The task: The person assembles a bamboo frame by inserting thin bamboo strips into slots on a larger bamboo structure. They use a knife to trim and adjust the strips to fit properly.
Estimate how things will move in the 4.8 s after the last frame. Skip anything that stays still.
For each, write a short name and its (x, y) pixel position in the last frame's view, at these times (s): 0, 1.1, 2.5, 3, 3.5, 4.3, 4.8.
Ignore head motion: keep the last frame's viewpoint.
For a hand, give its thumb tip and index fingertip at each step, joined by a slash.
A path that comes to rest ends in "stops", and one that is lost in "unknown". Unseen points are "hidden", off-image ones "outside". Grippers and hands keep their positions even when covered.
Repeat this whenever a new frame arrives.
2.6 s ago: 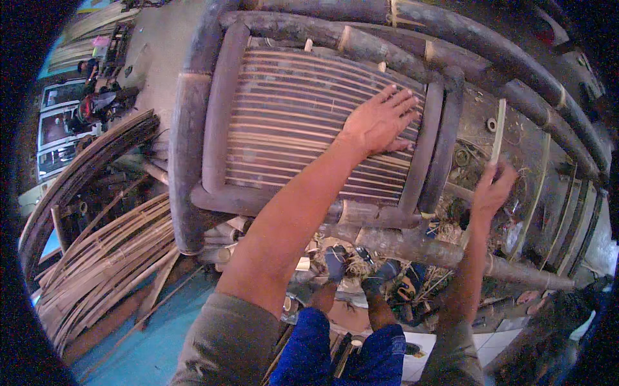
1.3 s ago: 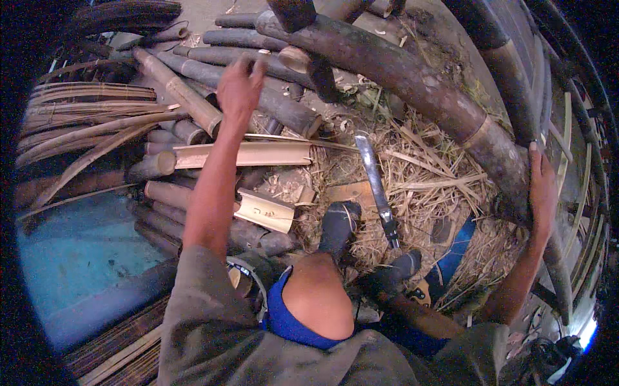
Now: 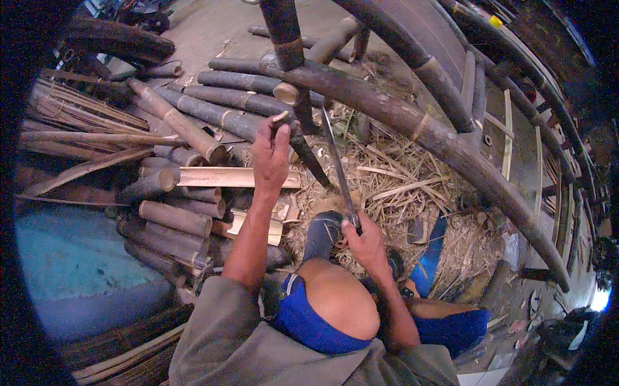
long knife with dark handle: (339, 172) (309, 140) (334, 158) (359, 221) (339, 227) (304, 208) (341, 205)
thin bamboo strip with dark skin: (302, 150) (317, 169) (328, 176) (280, 169) (320, 186) (320, 191) (311, 191)
left hand: (287, 127)/(287, 119) (314, 157)/(313, 150) (337, 157)/(336, 148) (226, 123)/(238, 128) (267, 148)/(281, 164) (250, 160)/(271, 183) (238, 155)/(257, 175)
right hand: (348, 224)/(352, 220) (331, 202)/(343, 188) (354, 207)/(367, 202) (358, 246)/(361, 254) (338, 244)/(347, 240) (315, 238)/(325, 232) (341, 232)/(349, 230)

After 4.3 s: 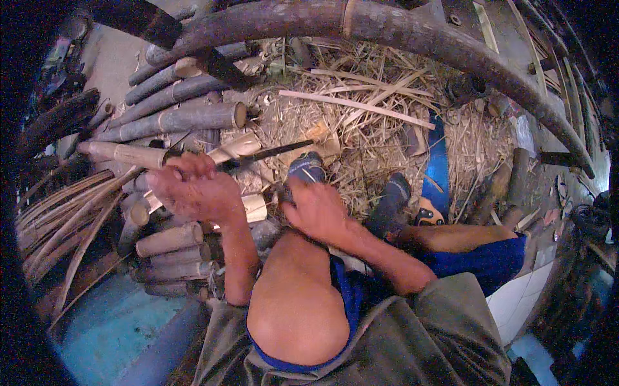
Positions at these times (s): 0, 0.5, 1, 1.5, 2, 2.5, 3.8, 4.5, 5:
long knife with dark handle: (259, 177) (305, 148) (327, 150) (242, 150) (277, 172) (319, 139) (330, 115) (302, 151) (332, 134)
thin bamboo strip with dark skin: (247, 159) (243, 162) (243, 160) (257, 161) (259, 157) (252, 156) (285, 177) (278, 193) (279, 199)
left hand: (147, 180)/(190, 183) (142, 177)/(178, 180) (139, 182)/(168, 176) (185, 173)/(209, 178) (172, 188)/(199, 186) (157, 183)/(190, 181) (282, 194)/(285, 204) (273, 206)/(278, 194) (270, 220)/(273, 200)
right hand: (288, 202)/(297, 188) (321, 177)/(330, 170) (336, 175)/(345, 173) (287, 198)/(295, 183) (309, 189)/(317, 179) (325, 164)/(333, 162) (347, 131)/(355, 122) (337, 159)/(346, 150) (341, 147)/(352, 144)

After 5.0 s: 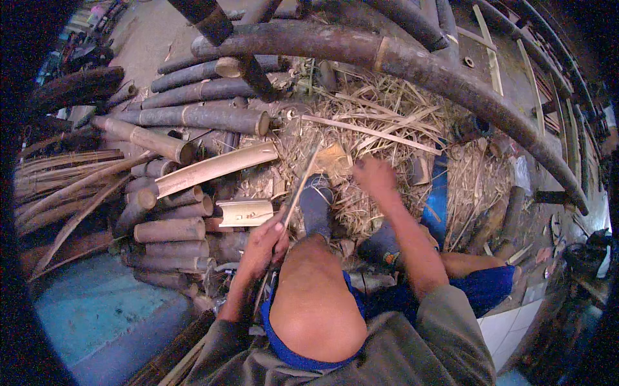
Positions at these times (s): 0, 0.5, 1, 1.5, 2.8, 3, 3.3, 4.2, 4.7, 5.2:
long knife with dark handle: (346, 156) (320, 117) (282, 103) (268, 100) (265, 100) (259, 108) (280, 137) (289, 173) (279, 151) (295, 160)
thin bamboo strip with dark skin: (291, 206) (242, 122) (284, 131) (283, 132) (287, 135) (266, 140) (259, 141) (284, 161) (284, 160) (278, 164)
left hand: (281, 223)/(285, 206) (259, 134)/(261, 125) (292, 138)/(286, 123) (292, 140)/(285, 124) (290, 149)/(283, 127) (258, 143)/(261, 143) (253, 135)/(256, 145) (226, 142)/(243, 138) (207, 149)/(220, 139) (196, 151)/(216, 143)
right hand: (352, 169)/(362, 168) (319, 178)/(320, 169) (310, 149)/(303, 172) (301, 145)/(299, 174) (302, 150)/(300, 134) (292, 150)/(291, 133) (296, 167)/(295, 144) (305, 212)/(311, 195) (299, 203)/(307, 189) (312, 191)/(321, 188)

